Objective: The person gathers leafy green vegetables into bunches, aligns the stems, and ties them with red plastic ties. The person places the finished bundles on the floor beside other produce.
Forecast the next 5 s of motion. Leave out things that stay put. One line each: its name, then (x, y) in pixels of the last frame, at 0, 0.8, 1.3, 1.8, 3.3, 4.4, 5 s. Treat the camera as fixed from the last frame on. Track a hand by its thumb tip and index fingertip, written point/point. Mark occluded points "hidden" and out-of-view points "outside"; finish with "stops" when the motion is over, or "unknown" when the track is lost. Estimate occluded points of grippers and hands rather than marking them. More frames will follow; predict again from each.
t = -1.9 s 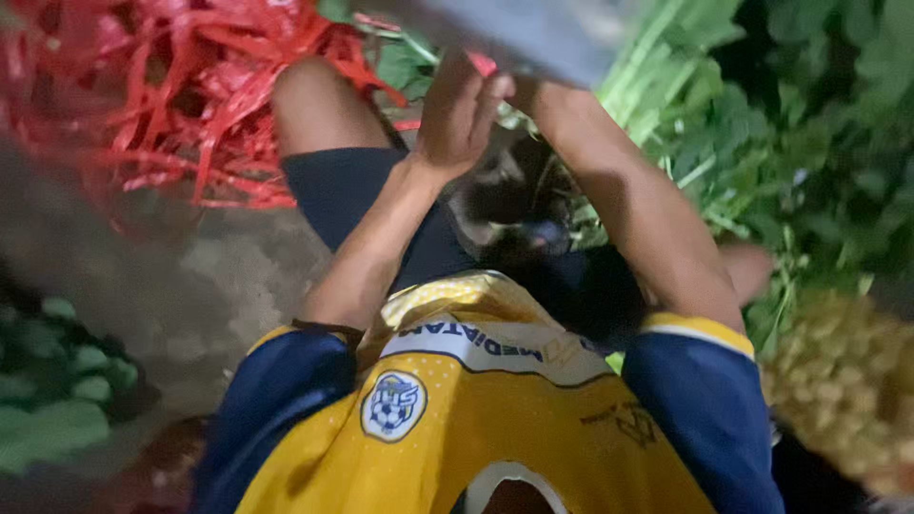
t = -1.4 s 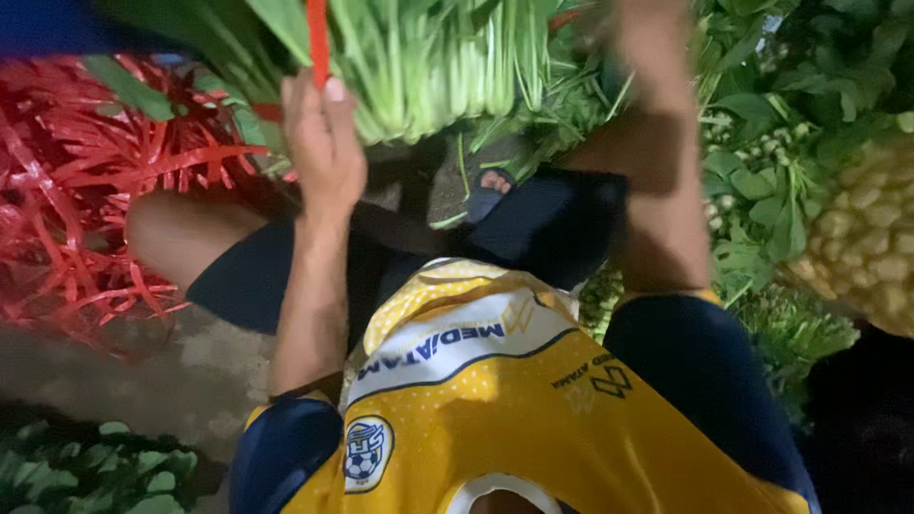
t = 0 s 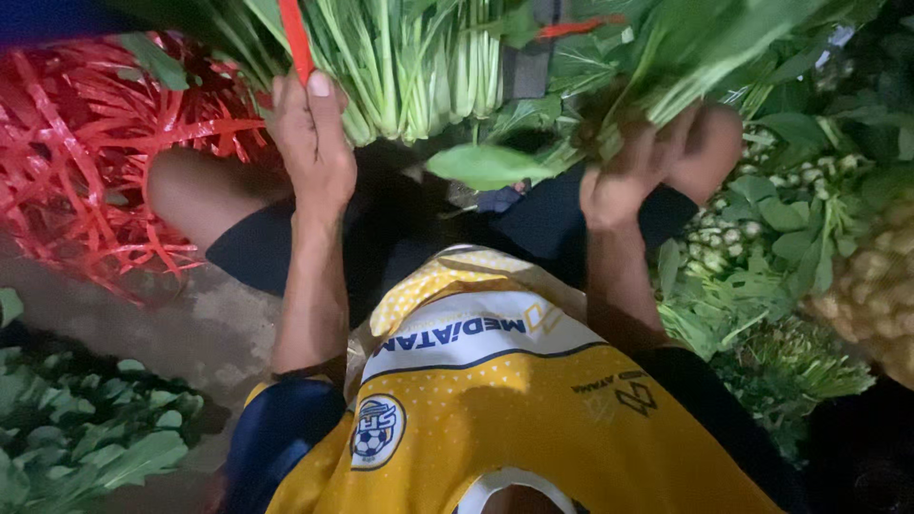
large bunch of leafy greens: (400, 64) (347, 52) (371, 40) (356, 44) (347, 27) (364, 72) (352, 29)
red plastic tie: (296, 40) (320, 96) (315, 102) (320, 96) (318, 83) (360, 4) outside
left hand: (317, 80)/(334, 99) (449, 67)/(448, 67) (438, 71)/(430, 80) (465, 64)/(450, 50) (454, 38)/outside (375, 41)/(369, 15) (404, 51)/outside
right hand: (612, 117)/(664, 84) (460, 92)/(464, 89) (588, 18)/(571, 41) (553, 97)/(545, 93) (473, 36)/(473, 23) outside/(410, 36) outside/(396, 29)

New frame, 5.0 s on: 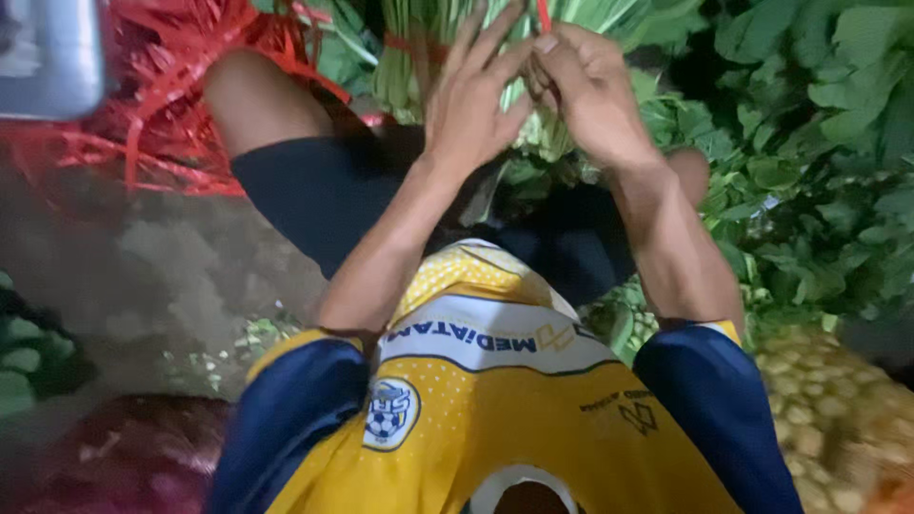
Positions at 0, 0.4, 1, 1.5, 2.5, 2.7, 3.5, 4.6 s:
large bunch of leafy greens: (507, 64) (523, 50) (483, 78) (504, 9) (538, 3) (544, 32) (537, 18) (514, 57)
red plastic tie: (544, 17) (547, 92) (509, 52) (475, 97) (467, 142) (484, 163) (554, 115) (495, 52)
left hand: (532, 99)/(531, 35) (533, 105)/(529, 62) (444, 74)/(451, 34) (339, 59)/(330, 17) unknown
right hand: (551, 48)/(548, 83) (621, 77)/(615, 108) (532, 109)/(523, 93) (573, 84)/(525, 70) (502, 111)/(576, 71) (499, 159)/(558, 105) (445, 192)/(500, 122) (547, 42)/(556, 100)

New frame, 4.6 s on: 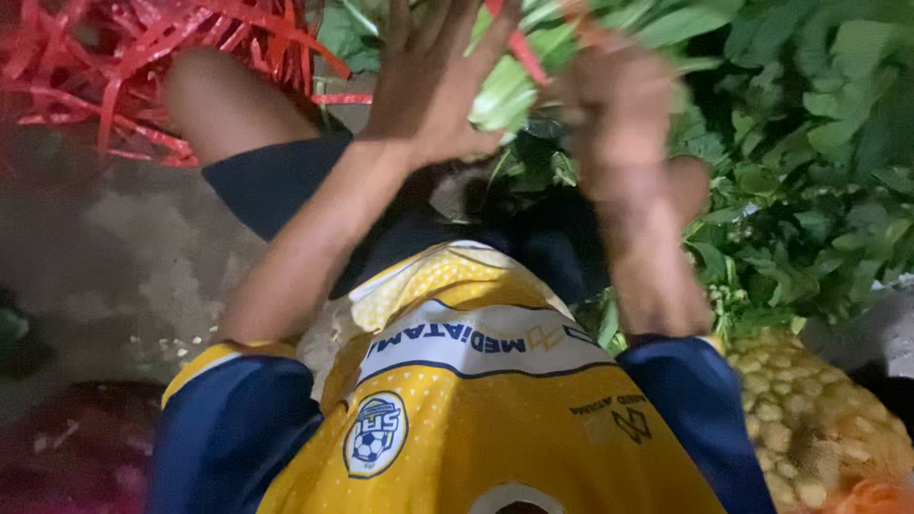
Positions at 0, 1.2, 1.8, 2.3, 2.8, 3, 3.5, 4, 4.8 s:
large bunch of leafy greens: (536, 57) outside outside (549, 24) (555, 61) (553, 47) (557, 12) outside (545, 19)
red plastic tie: (521, 50) (560, 113) outside (485, 81) (448, 200) (468, 91) (473, 87) outside (557, 116)
left hand: (490, 139)/(496, 7) (479, 68)/(484, 45) (499, 70)/(506, 40) (497, 121)/outside (462, 104)/(451, 45) (476, 113)/(466, 69) (475, 90)/(475, 85) (459, 47)/(456, 20) (449, 73)/(432, 36)
right hand: (576, 45)/(577, 104) (560, 128)/(553, 96) (511, 89)/(499, 45) (505, 98)/(499, 121) (469, 107)/(458, 106) (485, 146)/(480, 161) (493, 126)/(502, 109) (490, 34)/(482, 2) (453, 62)/(444, 27)

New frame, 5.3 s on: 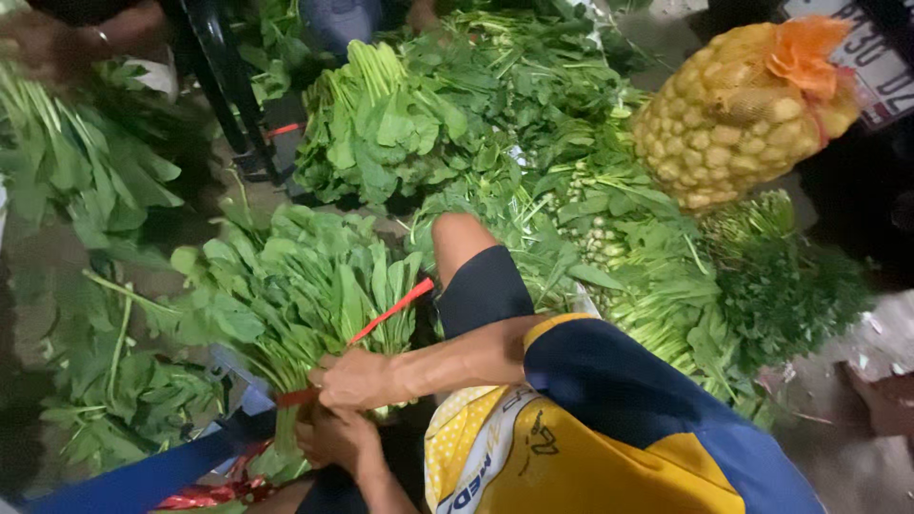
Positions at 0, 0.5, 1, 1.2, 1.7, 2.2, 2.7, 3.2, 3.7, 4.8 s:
large bunch of leafy greens: (307, 307) (308, 309) (313, 315) (318, 305) (326, 301) (319, 305) (336, 311) (364, 333) (465, 346) (492, 300)
red plastic tie: (378, 320) (385, 311) (369, 329) (365, 337) (377, 328) (389, 303) (383, 351) (404, 364) (587, 451) hidden
left hand: (337, 391)/(321, 394) (337, 389)/(324, 388) (348, 388)/(334, 387) (351, 390)/(340, 380) (378, 384)/(361, 376) (355, 366)/(338, 364) (362, 367)/(336, 373) (313, 378)/(265, 374) (402, 402)/(406, 361) (454, 368)/(450, 359)
right hand: (344, 405)/(345, 395) (344, 385)/(338, 376) (360, 392)/(352, 379) (363, 394)/(366, 382) (364, 386)/(357, 383) (374, 353)/(373, 348) (420, 342)/(429, 347) (435, 314)/(423, 341) (578, 326)/(576, 332) (520, 252)/(513, 270)

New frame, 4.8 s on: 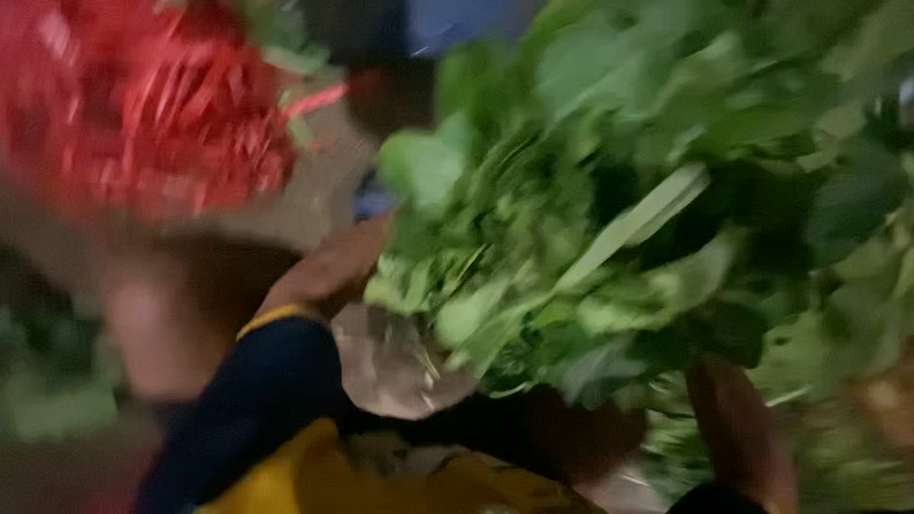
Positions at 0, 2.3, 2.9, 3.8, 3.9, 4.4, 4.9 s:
large bunch of leafy greens: (600, 214) outside stops
left hand: (485, 200)/(499, 186) outside outside unknown
right hand: (703, 212)/(666, 207) outside (595, 272)/(628, 221) unknown

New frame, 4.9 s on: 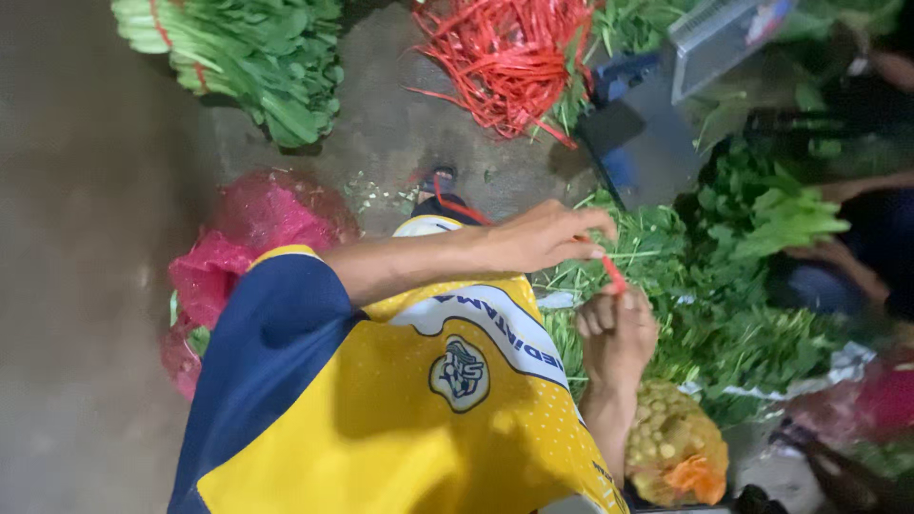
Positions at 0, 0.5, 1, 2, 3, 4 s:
red plastic tie: (611, 271) (655, 370) (663, 419) (655, 420) (705, 512) (706, 513)
left hand: (597, 258)/(601, 248) (660, 386)/(659, 378) (663, 417)/(660, 410) (643, 412)/(650, 407) outside (702, 504)/(706, 500)
right hand: (632, 291)/(613, 291) (646, 383)/(680, 372) (646, 425)/(660, 426) (647, 432)/(656, 431) (681, 512)/outside (700, 513)/outside

